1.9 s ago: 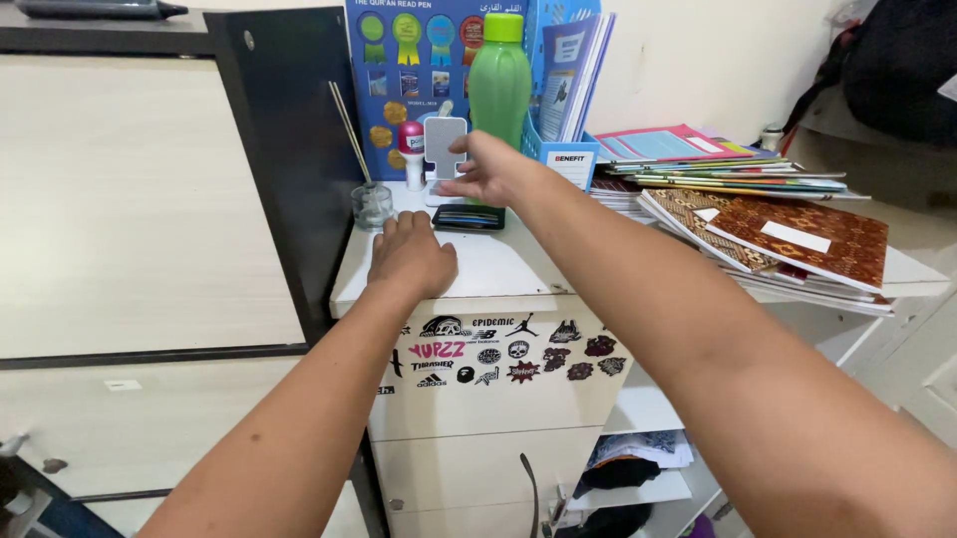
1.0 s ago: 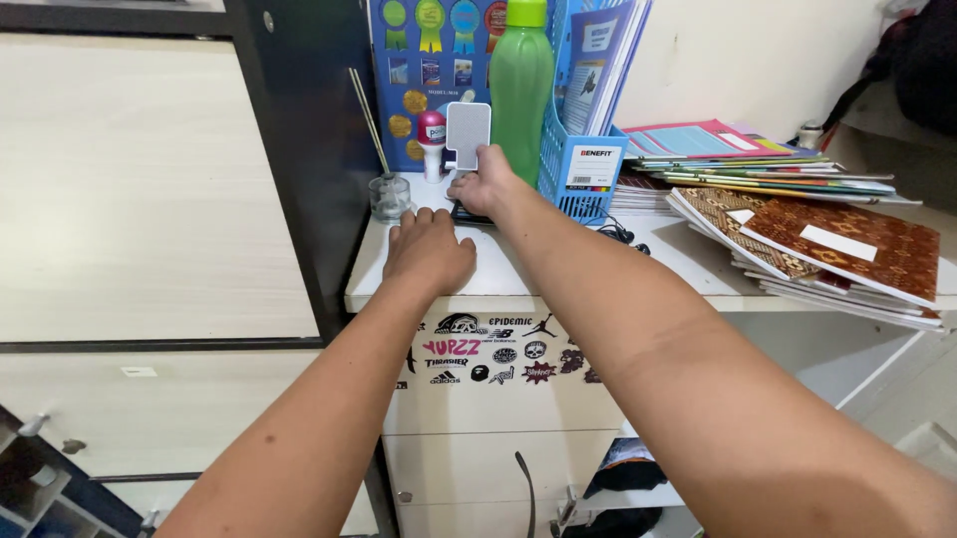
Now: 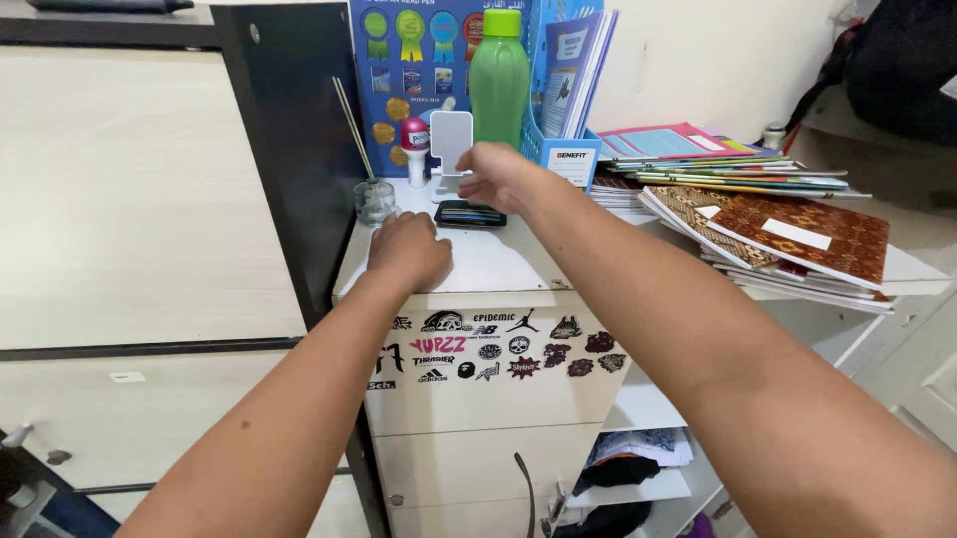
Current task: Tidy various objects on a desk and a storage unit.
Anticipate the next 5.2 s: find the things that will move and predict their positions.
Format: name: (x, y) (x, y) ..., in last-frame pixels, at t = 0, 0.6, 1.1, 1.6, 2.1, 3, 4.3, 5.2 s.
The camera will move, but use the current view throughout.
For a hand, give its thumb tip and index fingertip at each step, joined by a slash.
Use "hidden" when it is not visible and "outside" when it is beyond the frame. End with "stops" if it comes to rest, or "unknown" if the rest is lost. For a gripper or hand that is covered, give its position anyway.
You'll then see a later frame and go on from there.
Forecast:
black card wallet: (470, 215) (475, 207) (466, 148) (459, 95) (450, 101) (445, 111) (460, 128) (460, 128)
glass reed diffuser: (374, 200) (374, 200) (374, 200) (374, 200) (374, 200) (374, 200) (387, 173) (386, 153)
left hand: (443, 242)/(427, 231) (445, 240)/(433, 228) (445, 240)/(432, 228) (447, 241)/(434, 229) (448, 241)/(432, 230) (448, 242)/(433, 231) (441, 233)/(423, 233) (434, 224)/(420, 230)
right hand: (460, 161)/(457, 167) (473, 225)/(472, 199) (448, 173)/(471, 104) (440, 115)/(492, 71) (433, 128)/(476, 61) (432, 140)/(461, 87) (393, 197)/(399, 163) (393, 182)/(395, 170)

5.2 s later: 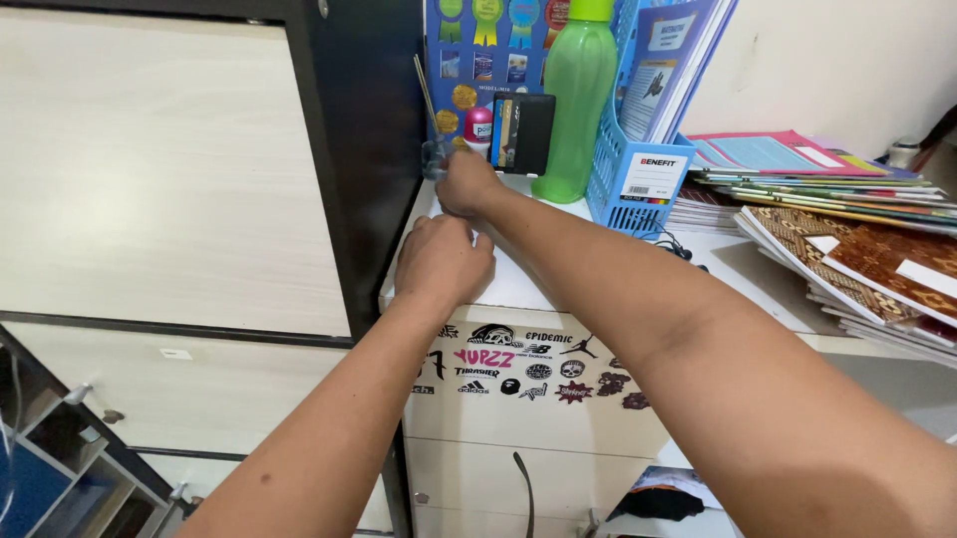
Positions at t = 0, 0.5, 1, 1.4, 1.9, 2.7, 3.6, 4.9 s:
glass reed diffuser: (437, 157) (441, 158) (434, 158) (430, 143) (425, 147) (422, 144) (427, 142) (425, 158)
black wired earphones: (677, 250) (677, 250) (677, 250) (677, 250) (677, 250) (677, 250) (677, 250) (721, 285)
left hand: (482, 241)/(466, 244) (485, 240)/(461, 238) (445, 179)/(442, 177) (461, 170)/(449, 168) (466, 176)/(444, 171) (461, 171)/(442, 171) (449, 169)/(441, 166) (460, 210)/(454, 208)
right hand: (442, 183)/(445, 169) (458, 186)/(449, 179) (515, 276)/(513, 258) (524, 298)/(522, 291) (519, 294)/(525, 282) (507, 274)/(517, 248) (514, 278)/(524, 249) (626, 274)/(616, 258)

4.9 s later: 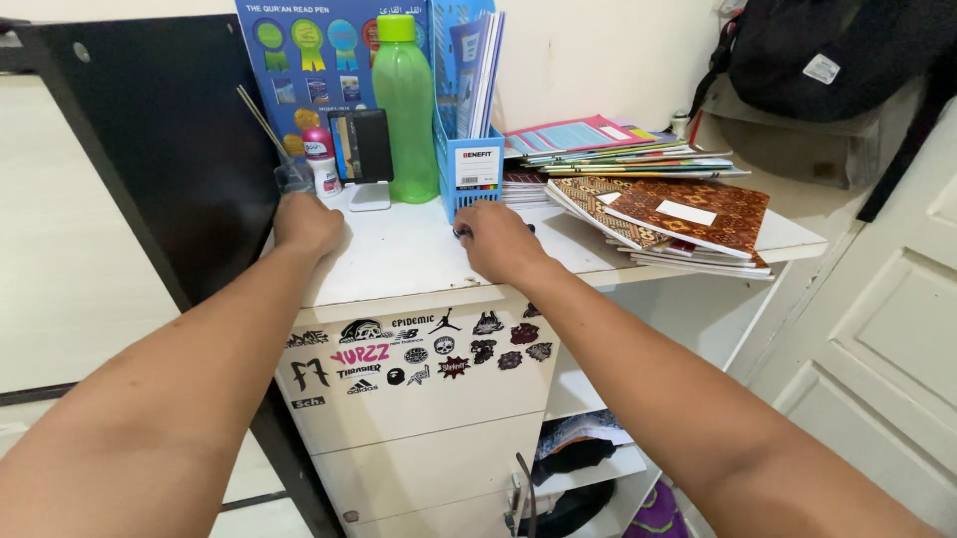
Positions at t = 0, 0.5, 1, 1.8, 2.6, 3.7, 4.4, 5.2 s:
black patterned earphone case: hidden (479, 227) (491, 230) (433, 221) (390, 229) stops
black wired earphones: (526, 229) (511, 227) (497, 226) (448, 213) (448, 233) (441, 224) (438, 227) (409, 204)
left hand: (328, 219)/(324, 219) (482, 232)/(481, 198) (479, 242)/(473, 227) (424, 204)/(430, 205) (405, 224)/(387, 209) (410, 232)/(404, 216) (400, 241)/(400, 213) (398, 242)/(399, 210)
right hand: (472, 240)/(462, 230) (478, 239)/(489, 226) (483, 250)/(499, 223) (418, 241)/(432, 191) (450, 237)/(474, 217) (445, 233)/(441, 213) (443, 240)/(441, 218) (412, 208)/(400, 188)

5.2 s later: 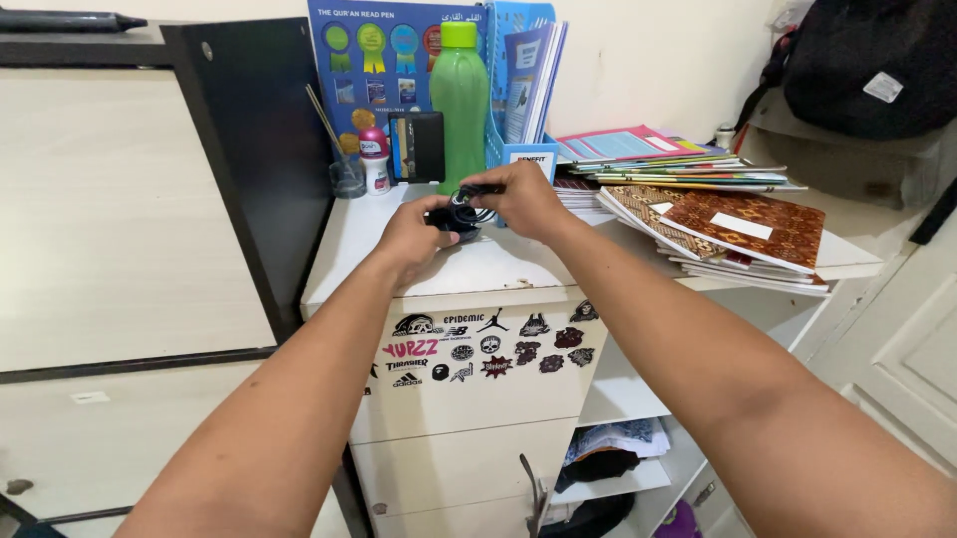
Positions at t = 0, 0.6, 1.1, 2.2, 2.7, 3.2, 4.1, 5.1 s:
black wired earphones: (477, 200) (474, 214) (470, 218) (471, 230) (467, 226) (453, 217) hidden (470, 231)
left hand: (457, 238)/(459, 206) (457, 240)/(462, 210) (459, 239)/(464, 211) (451, 237)/(449, 208) (451, 224)/(451, 208) (442, 216)/(445, 209) (435, 231)/(443, 199) (430, 226)/(429, 205)
right hand: (474, 205)/(463, 184) (468, 225)/(452, 208) (467, 230)/(452, 212) (462, 224)/(454, 211) (462, 225)/(457, 215) (458, 225)/(456, 216) (447, 222)/(468, 202) (451, 221)/(471, 217)

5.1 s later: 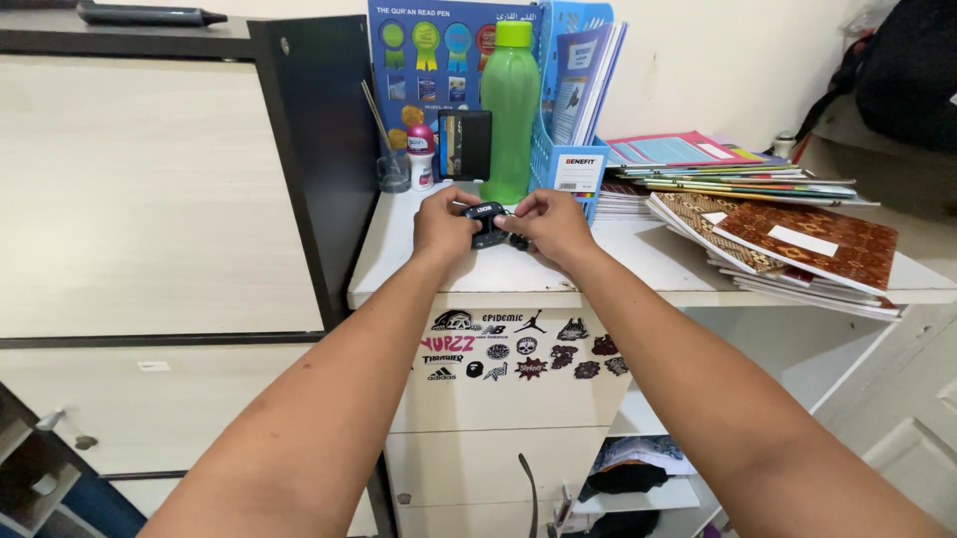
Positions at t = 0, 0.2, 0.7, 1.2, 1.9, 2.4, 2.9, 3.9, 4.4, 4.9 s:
black wired earphones: (516, 235) (514, 239) (511, 225) (502, 213) (492, 217) (494, 217) (492, 217) hidden hidden hidden
right hand: (497, 223)/(518, 221) (505, 225)/(507, 214) (501, 232)/(515, 218) (509, 227)/(512, 211) (487, 222)/(502, 218) (495, 227)/(503, 213) (500, 222)/(497, 214) (492, 224)/(510, 222) (492, 221)/(492, 209) (495, 225)/(493, 207)

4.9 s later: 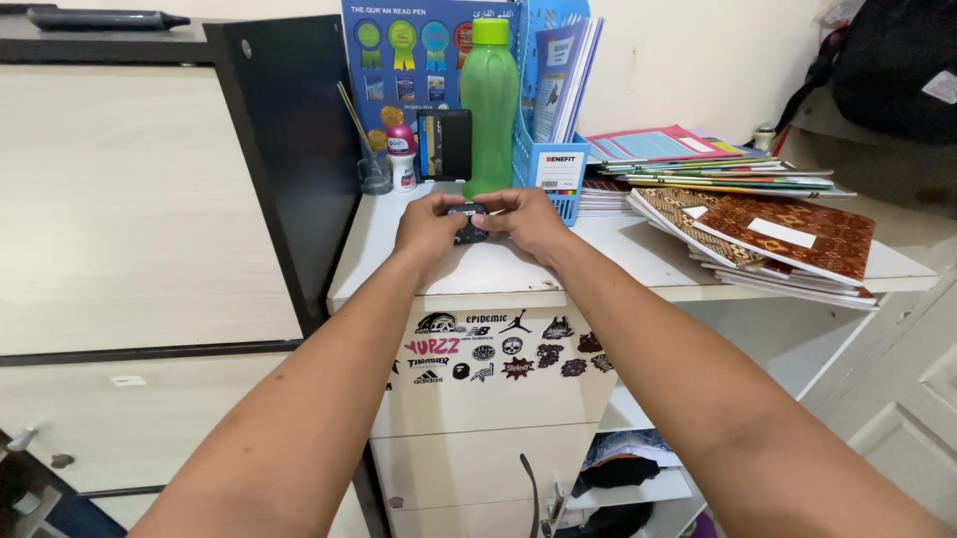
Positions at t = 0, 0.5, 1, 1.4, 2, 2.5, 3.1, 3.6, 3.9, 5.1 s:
black patterned earphone case: (468, 223) (467, 223) (467, 224) (465, 224) (462, 223) (461, 222) (456, 220) (458, 223) (457, 223) (440, 217)
left hand: (464, 218)/(462, 202) (461, 220)/(461, 199) (461, 218)/(461, 201) (464, 229)/(464, 204) (458, 229)/(455, 194) (457, 229)/(453, 197) (453, 219)/(452, 195) (453, 222)/(455, 199) (454, 232)/(453, 196) (418, 240)/(397, 228)
right hand: (477, 220)/(474, 202) (478, 230)/(474, 207) (477, 224)/(473, 208) (476, 221)/(472, 209) (487, 219)/(471, 203) (477, 218)/(483, 222) (468, 224)/(467, 213) (470, 225)/(475, 211) (468, 230)/(469, 209) (436, 228)/(451, 202)

